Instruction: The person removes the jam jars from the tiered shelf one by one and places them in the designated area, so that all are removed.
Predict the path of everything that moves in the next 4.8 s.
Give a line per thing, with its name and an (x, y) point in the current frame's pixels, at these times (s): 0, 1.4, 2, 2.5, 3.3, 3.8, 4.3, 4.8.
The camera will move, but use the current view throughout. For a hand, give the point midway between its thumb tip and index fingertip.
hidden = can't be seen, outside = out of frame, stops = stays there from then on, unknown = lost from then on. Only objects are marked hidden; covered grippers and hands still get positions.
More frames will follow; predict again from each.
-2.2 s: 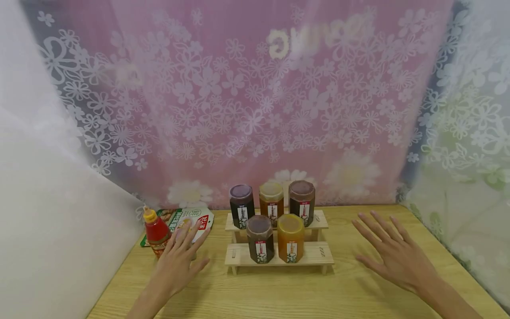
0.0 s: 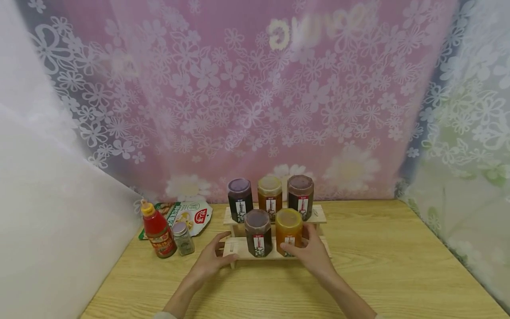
orange jam jar: (289, 232) (308, 239) (337, 240) (357, 241) (386, 235) stops
right hand: (294, 231) (308, 236) (338, 236) (359, 237) (389, 231) (390, 229) (392, 230) (392, 214)

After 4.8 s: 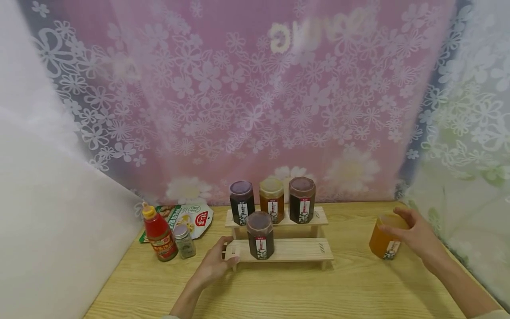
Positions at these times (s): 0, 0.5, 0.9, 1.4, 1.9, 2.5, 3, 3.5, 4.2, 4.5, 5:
dark red jam jar: (261, 236) (261, 236) (261, 236) (261, 236) (261, 236) (260, 235) (262, 235) (271, 241) (298, 250) (314, 248) (334, 242)
right hand: (394, 215) (361, 217) (332, 224) (299, 235) (275, 234) (265, 234) (265, 234) (273, 238) (300, 246) (315, 245) (334, 239)

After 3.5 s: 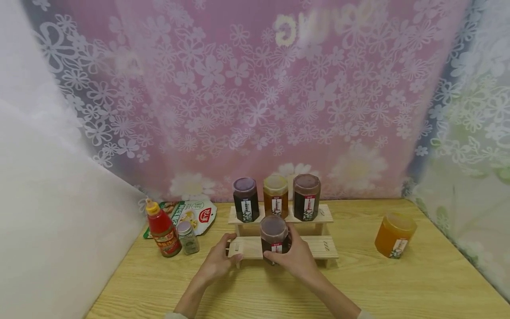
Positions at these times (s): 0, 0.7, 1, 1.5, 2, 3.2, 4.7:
dark red jam jar: (275, 239) (303, 249) (319, 247) (339, 242) (357, 234) (359, 233) (362, 230)
right hand: (276, 236) (304, 245) (319, 244) (339, 238) (357, 230) (362, 227) (335, 199)

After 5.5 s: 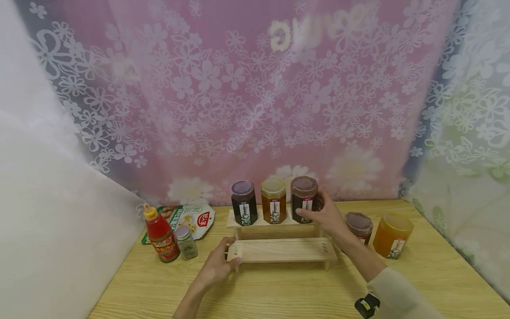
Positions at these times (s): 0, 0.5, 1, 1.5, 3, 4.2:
large dark red jam jar: (304, 199) (304, 200) (308, 205) (313, 210) (379, 253) (403, 263)
right hand: (309, 198) (308, 197) (315, 199) (317, 204) (382, 245) (407, 253)

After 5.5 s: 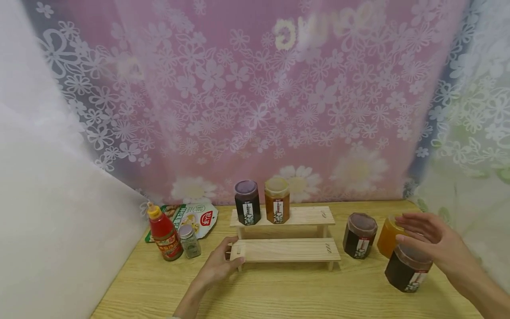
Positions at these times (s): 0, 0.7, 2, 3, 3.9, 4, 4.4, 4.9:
amber jam jar: (277, 200) (277, 200) (277, 201) (283, 205) (304, 218) (307, 221) (321, 230) (348, 240)
right hand: (405, 223) (346, 215) (288, 200) (285, 203) (305, 216) (306, 218) (322, 225) (349, 236)

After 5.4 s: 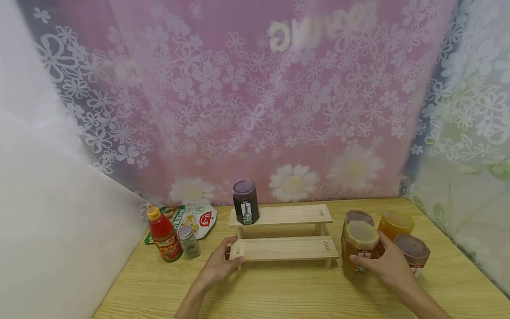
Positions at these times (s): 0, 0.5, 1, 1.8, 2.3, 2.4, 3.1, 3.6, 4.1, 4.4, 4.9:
amber jam jar: (359, 246) (362, 256) stops
right hand: (362, 240) (366, 248) (367, 250) (368, 241) (367, 226) (365, 223) (314, 223) (282, 213) (263, 205) (255, 205) (250, 202)

